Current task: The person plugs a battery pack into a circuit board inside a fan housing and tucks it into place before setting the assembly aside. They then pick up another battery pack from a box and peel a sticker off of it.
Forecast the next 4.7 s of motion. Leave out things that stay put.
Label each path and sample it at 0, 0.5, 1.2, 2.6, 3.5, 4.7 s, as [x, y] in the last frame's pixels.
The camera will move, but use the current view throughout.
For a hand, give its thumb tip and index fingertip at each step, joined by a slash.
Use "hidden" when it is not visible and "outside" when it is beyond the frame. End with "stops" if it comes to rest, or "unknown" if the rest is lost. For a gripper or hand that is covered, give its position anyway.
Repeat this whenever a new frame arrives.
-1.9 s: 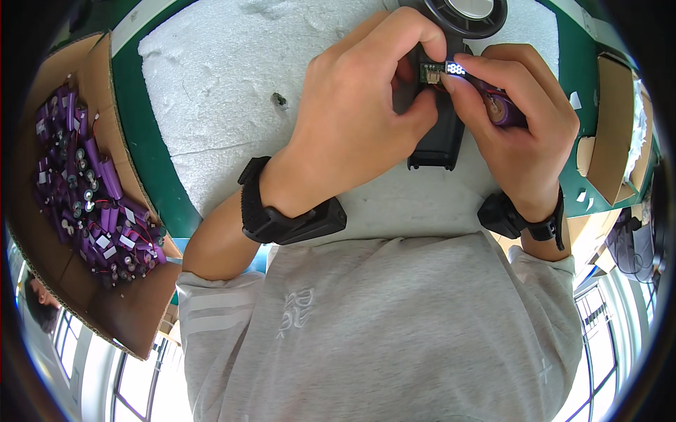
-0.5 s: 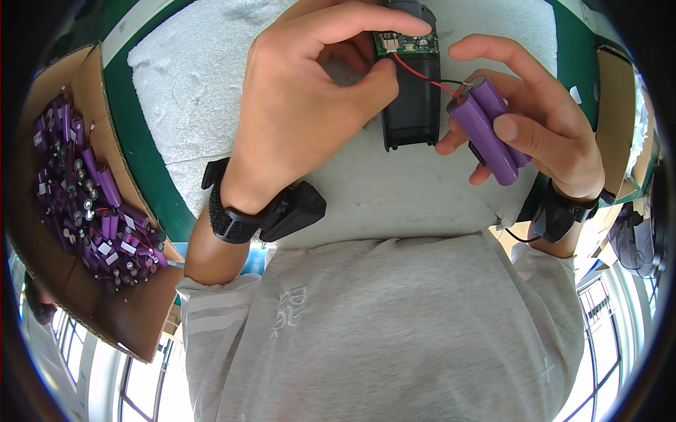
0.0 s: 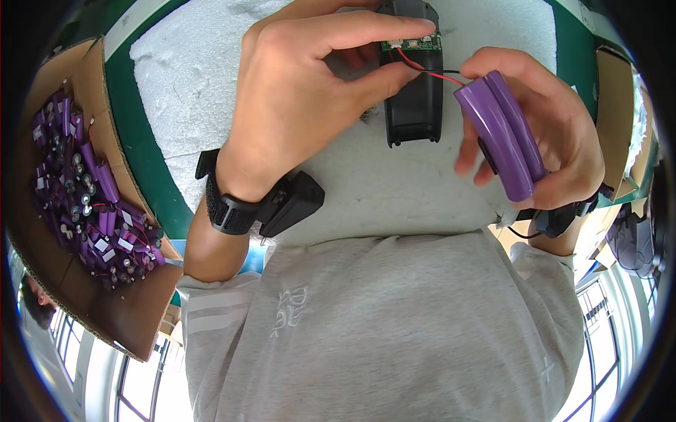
black handheld fan housing: [412, 76] [402, 83] [406, 54] [410, 20] hidden hidden
purple battery pack: [501, 135] [454, 143] [418, 113] [412, 90] hidden hidden
small green circuit board: [412, 42] [417, 43] [426, 44] hidden hidden hidden
left hand: [422, 77]/[453, 50] [423, 72]/[446, 43] [393, 54]/[423, 10] [397, 85]/[417, 25] [93, 56]/[68, 66] unknown
right hand: [537, 224]/[467, 64] [467, 198]/[433, 63] [432, 155]/[418, 89] [418, 127]/[405, 66] [413, 29]/[411, 24] [410, 38]/[411, 34]

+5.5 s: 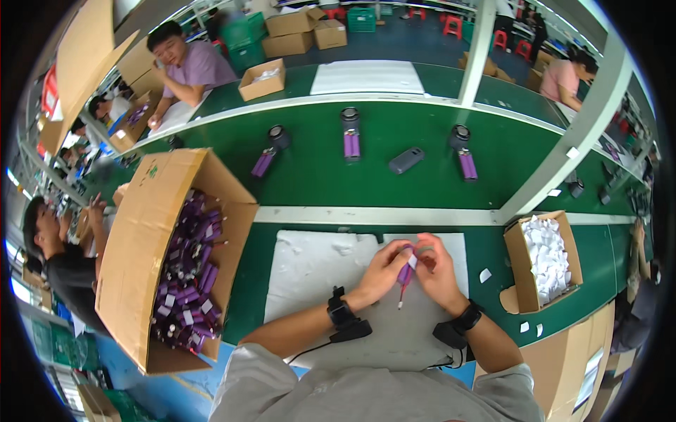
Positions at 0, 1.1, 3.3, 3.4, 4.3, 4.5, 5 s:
purple battery pack: [407, 268] [415, 256] [399, 272] stops
left hand: [409, 251]/[415, 245] [395, 245]/[411, 245] [410, 258]/[415, 256] [410, 260]/[415, 254] [423, 261]/[403, 260] [419, 260]/[401, 263] [417, 255]/[405, 261]
right hand: [417, 265]/[416, 238] [405, 269]/[413, 251] [406, 279]/[409, 287] [405, 279]/[409, 286] [421, 282]/[413, 288] [419, 283]/[407, 283] [421, 280]/[408, 273]

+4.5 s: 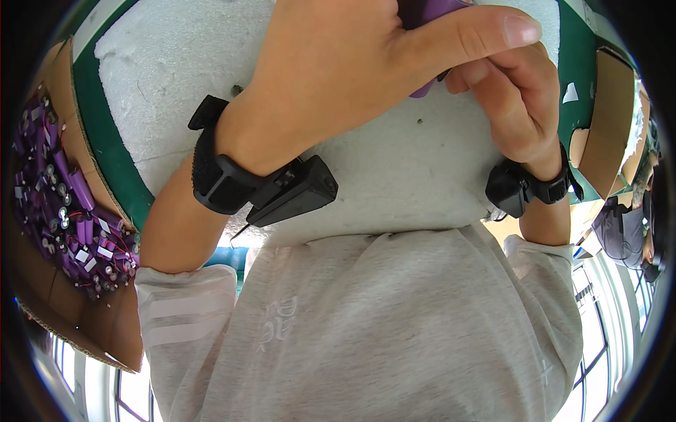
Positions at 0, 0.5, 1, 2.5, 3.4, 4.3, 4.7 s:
purple battery pack: [429, 23] [428, 35] [433, 25] [431, 21] [435, 17] [437, 16] [440, 55]
left hand: [520, 32]/[440, 11] [526, 16]/[456, 10] [515, 28]/[436, 4] [554, 46]/[487, 5] [505, 9]/outside [506, 16]/outside outside
right hand: [483, 77]/[446, 64] [486, 67]/[446, 37] [481, 70]/[451, 47] [487, 69]/[465, 29] [479, 61]/[462, 20] [469, 41]/[454, 28] [484, 51]/[479, 48]

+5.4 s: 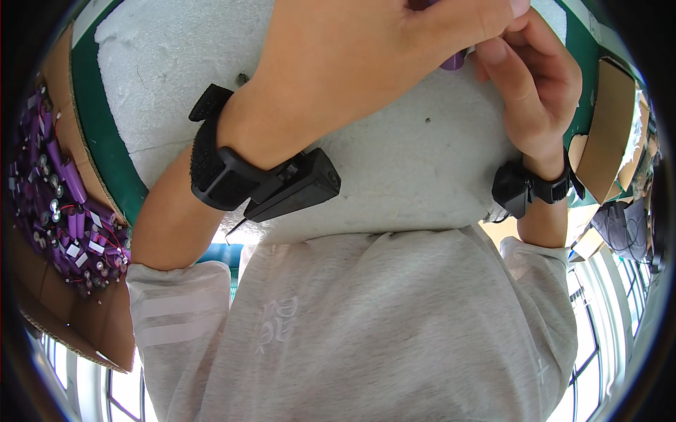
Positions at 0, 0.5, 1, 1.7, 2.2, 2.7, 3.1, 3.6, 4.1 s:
purple battery pack: [453, 55] [454, 45] [458, 10] [452, 18] [459, 16] [475, 13] [477, 14] [475, 7] [482, 13]
white sticker: [470, 50] [476, 32] [482, 12] [469, 18] [479, 17] [501, 16] [497, 16] stops
left hand: outside outside [508, 15]/outside unknown
right hand: [494, 37]/[477, 23] [491, 46]/[494, 48] [507, 29]/[501, 24] [488, 23]/[486, 20] [486, 22]/[488, 22] [499, 22]/[500, 24] [509, 23]/[510, 26] [504, 20]/[507, 21] [506, 23]/[506, 17]

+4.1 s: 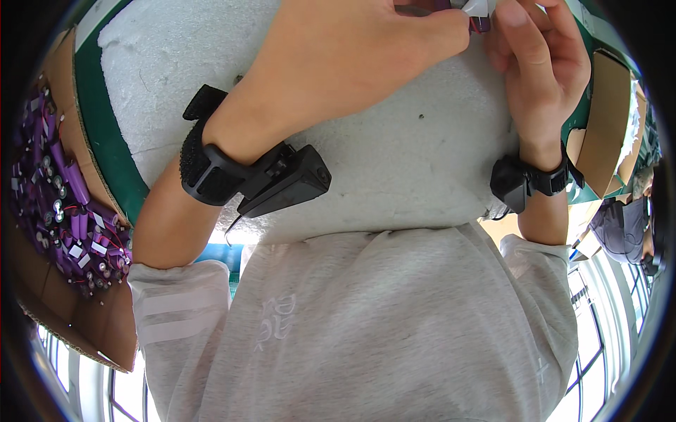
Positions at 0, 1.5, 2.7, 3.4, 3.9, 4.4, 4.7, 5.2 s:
purple battery pack: [465, 7] outside outside outside outside outside outside [459, 1]
white sticker: [476, 7] [468, 2] [464, 2] [464, 0] [461, 2] [463, 13] [465, 13] [464, 19]
left hand: [477, 25]/outside [476, 24]/outside [471, 27]/outside [470, 25]/outside [466, 27]/outside [464, 30]/outside [461, 28]/outside [457, 28]/outside
right hand: [489, 15]/[490, 10] [517, 22]/[514, 6] [492, 15]/[503, 3] [514, 47]/[529, 39] [519, 64]/[534, 58] [462, 31]/[493, 8] [468, 29]/[497, 7] [477, 24]/[503, 4]

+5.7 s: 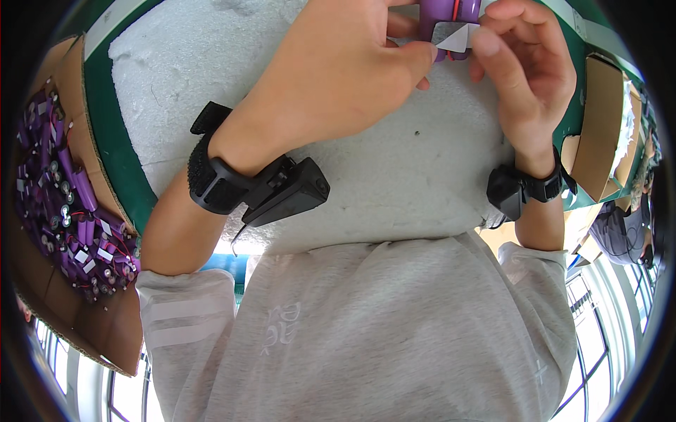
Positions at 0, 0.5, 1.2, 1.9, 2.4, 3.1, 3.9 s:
purple battery pack: [448, 21] [449, 12] [433, 3] [431, 0] [431, 6] [423, 3] [423, 6]
white sticker: [455, 38] [456, 34] [436, 27] [438, 28] [433, 35] [433, 33] [423, 31]
left hand: [444, 51]/outside [450, 33]/outside [433, 48]/outside [430, 42]/outside [434, 51]/outside [426, 53]/outside [426, 54]/outside
right hand: [474, 37]/[492, 15] [459, 37]/[481, 4] [437, 37]/[455, 33] [443, 43]/[451, 23] [439, 47]/[440, 29] [435, 42]/[442, 25] [429, 42]/[442, 40]

